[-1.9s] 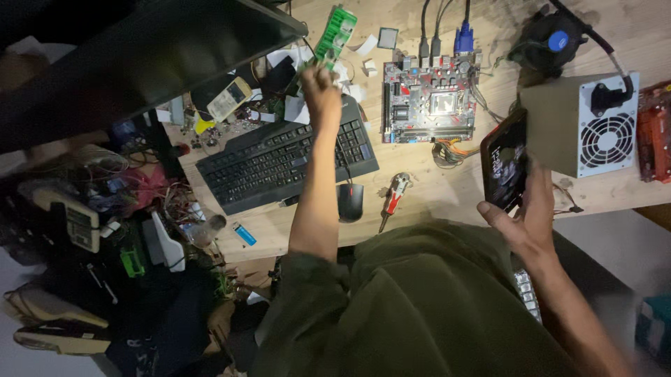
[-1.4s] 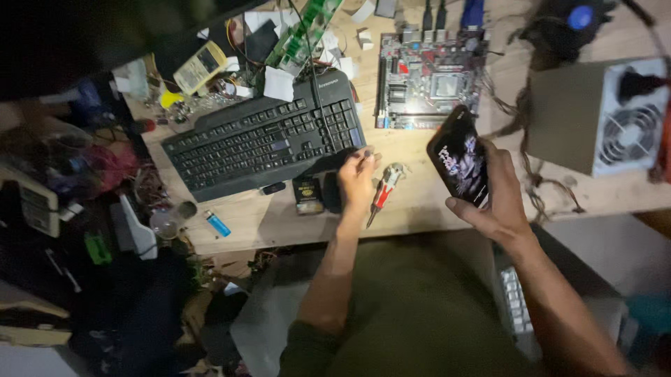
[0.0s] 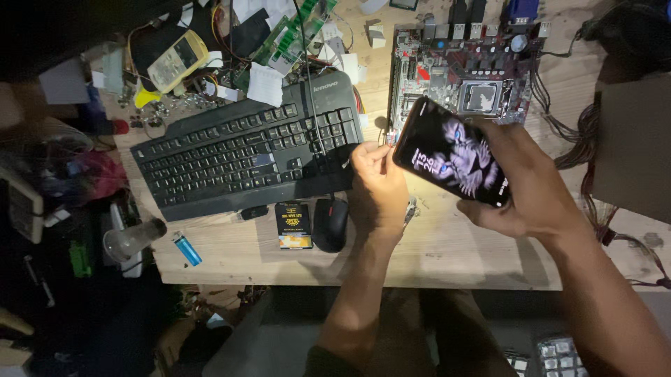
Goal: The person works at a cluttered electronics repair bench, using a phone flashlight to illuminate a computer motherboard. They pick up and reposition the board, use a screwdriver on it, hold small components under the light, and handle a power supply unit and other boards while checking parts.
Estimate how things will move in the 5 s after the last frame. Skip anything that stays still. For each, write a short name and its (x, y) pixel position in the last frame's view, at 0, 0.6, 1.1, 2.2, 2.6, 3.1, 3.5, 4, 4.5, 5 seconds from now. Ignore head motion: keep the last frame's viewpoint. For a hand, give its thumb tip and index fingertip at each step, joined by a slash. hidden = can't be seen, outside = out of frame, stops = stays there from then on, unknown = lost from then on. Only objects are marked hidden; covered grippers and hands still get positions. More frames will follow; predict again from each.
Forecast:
black smartphone with orange-edged case: (453, 152) (460, 145) (476, 142) (464, 147) (464, 138) (459, 144) (462, 152) (456, 145) (456, 143) (474, 141)
small black buzzer with short wires: (389, 147) (394, 142) (404, 148) (399, 153) (401, 155) (401, 153) (399, 153) (391, 146) (391, 145) (404, 145)
left hand: (394, 151)/(379, 144) (399, 146)/(382, 141) (408, 154)/(394, 147) (401, 160)/(388, 153) (403, 162)/(392, 154) (407, 161)/(396, 155) (399, 159)/(389, 153) (396, 151)/(385, 147) (395, 150)/(386, 148) (406, 149)/(398, 146)
right hand: (465, 205)/(475, 122) (480, 196)/(473, 117) (489, 197)/(485, 116) (479, 199)/(477, 123) (484, 185)/(479, 105) (482, 192)/(477, 112) (478, 203)/(484, 126) (474, 197)/(477, 122) (475, 195)/(477, 122) (492, 194)/(488, 114)

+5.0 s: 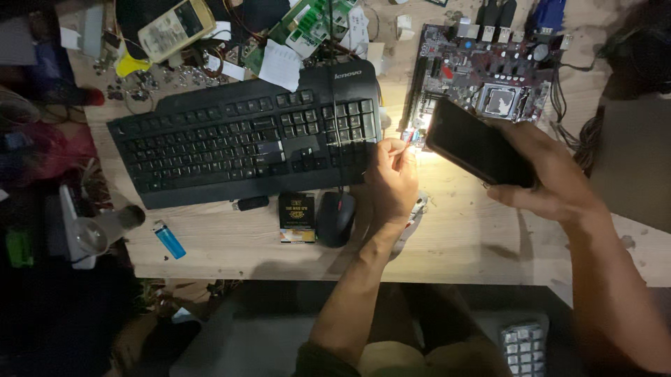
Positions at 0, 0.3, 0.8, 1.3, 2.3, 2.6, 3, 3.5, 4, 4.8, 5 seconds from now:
black smartphone with orange-edged case: (480, 146) (482, 143) (480, 143) (480, 146) (513, 114) (496, 98) (483, 90) (503, 125) (506, 243) (520, 233) (520, 233)
small black buzzer with short wires: (408, 143) (407, 144) (410, 145) (415, 143) (437, 137) (435, 132) (421, 128) (420, 157) (422, 159) (447, 181) (447, 181)
left hand: (409, 148)/(403, 144) (412, 150)/(405, 146) (410, 160)/(401, 153) (409, 157)/(401, 153) (414, 145)/(413, 144) (411, 147)/(409, 142) (413, 152)/(405, 143) (402, 183)/(401, 174) (399, 186)/(396, 182) outside outside
right hand: (495, 196)/(495, 121) (490, 198)/(496, 122) (489, 201)/(494, 128) (482, 204)/(490, 131) (502, 185)/(516, 104) (491, 170)/(505, 87) (485, 160)/(492, 82) (497, 190)/(512, 114) (503, 279)/(533, 221) outside outside

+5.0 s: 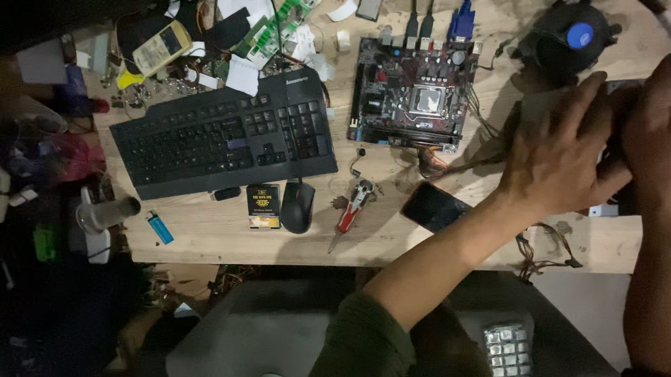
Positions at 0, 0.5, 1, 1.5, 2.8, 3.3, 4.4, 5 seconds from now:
left hand: (624, 167)/(603, 105) (638, 161)/(628, 102) (369, 143)/(372, 128) (376, 138)/(383, 130) (383, 141)/(383, 135) (386, 152)/(383, 148) (530, 272)/(538, 250) (371, 177)/(356, 182)
right hand: (640, 90)/(632, 89) (578, 116)/(576, 111) (580, 173)/(583, 163) (475, 143)/(474, 142) (468, 143)/(467, 137) (448, 176)/(447, 158) unknown

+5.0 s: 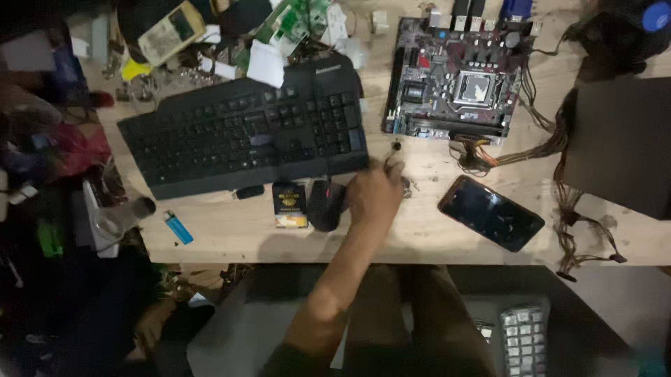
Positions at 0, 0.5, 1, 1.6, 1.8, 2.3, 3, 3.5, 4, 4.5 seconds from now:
black smartphone with orange-edged case: (491, 214) (487, 210) (491, 240) (433, 103) (434, 101) (429, 103) (424, 106) (447, 122) (445, 119) (450, 108)
small black buzzer with short wires: (395, 149) (367, 173) (361, 158) (375, 128) (376, 122) (378, 126) (382, 131) (374, 135) (371, 134) (371, 127)
left hand: (399, 167)/(382, 172) (391, 168)/(390, 168) (392, 158)/(393, 152) (400, 151)/(394, 144) (400, 152)/(396, 145) (399, 148)/(396, 135) (393, 141)/(387, 131) (397, 137)/(396, 125) (400, 136)/(397, 125) (403, 134)/(399, 125)

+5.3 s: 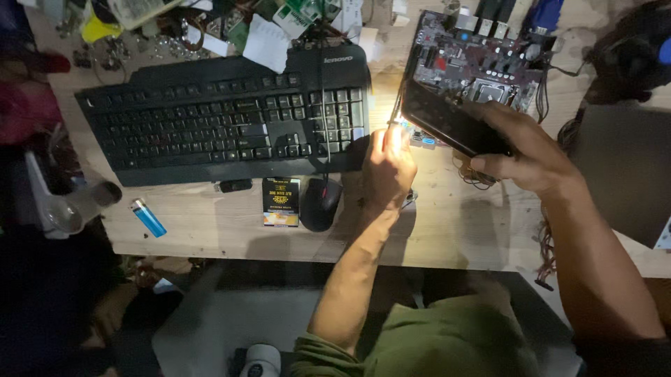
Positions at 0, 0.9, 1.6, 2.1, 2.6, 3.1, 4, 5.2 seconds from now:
black smartphone with orange-edged case: (457, 121) (429, 137) (438, 140) (443, 136) (441, 142) (429, 135) (418, 123) (421, 123)
small black buzzer with short wires: hidden (372, 150) (376, 154) (383, 160) (384, 161) (376, 158) (367, 137) (367, 137)
left hand: (408, 136)/(405, 130) (384, 137)/(379, 143) (392, 142)/(383, 143) (395, 144)/(392, 143) (397, 145)/(390, 145) (392, 143)/(385, 150) (380, 127)/(383, 139) (383, 128)/(384, 136)
right hand: (478, 167)/(464, 106) (451, 181)/(441, 119) (466, 180)/(445, 123) (467, 174)/(446, 123) (465, 179)/(448, 127) (459, 180)/(439, 121) (439, 166)/(433, 106) (438, 165)/(434, 104)

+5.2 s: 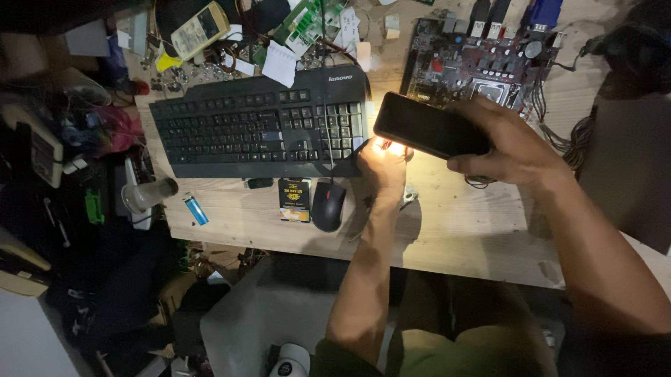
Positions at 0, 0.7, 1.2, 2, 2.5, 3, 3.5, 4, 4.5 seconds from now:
black smartphone with orange-edged case: (433, 128) (428, 131) (427, 130) (428, 130) (427, 131) (427, 132) (423, 141) (411, 157) (413, 132)
left hand: (401, 135)/(403, 143) (393, 135)/(394, 141) (395, 128)/(396, 135) (393, 136)/(396, 142) (392, 132)/(397, 136) (396, 126)/(394, 131) (403, 129)/(394, 119) (377, 138)/(376, 130) (390, 128)/(389, 129)
right hand: (450, 169)/(448, 109) (446, 170)/(444, 111) (445, 169)/(442, 108) (447, 170)/(444, 112) (447, 171)/(444, 111) (448, 169)/(444, 111) (447, 182)/(443, 110) (442, 160)/(432, 132) (430, 173)/(430, 113)

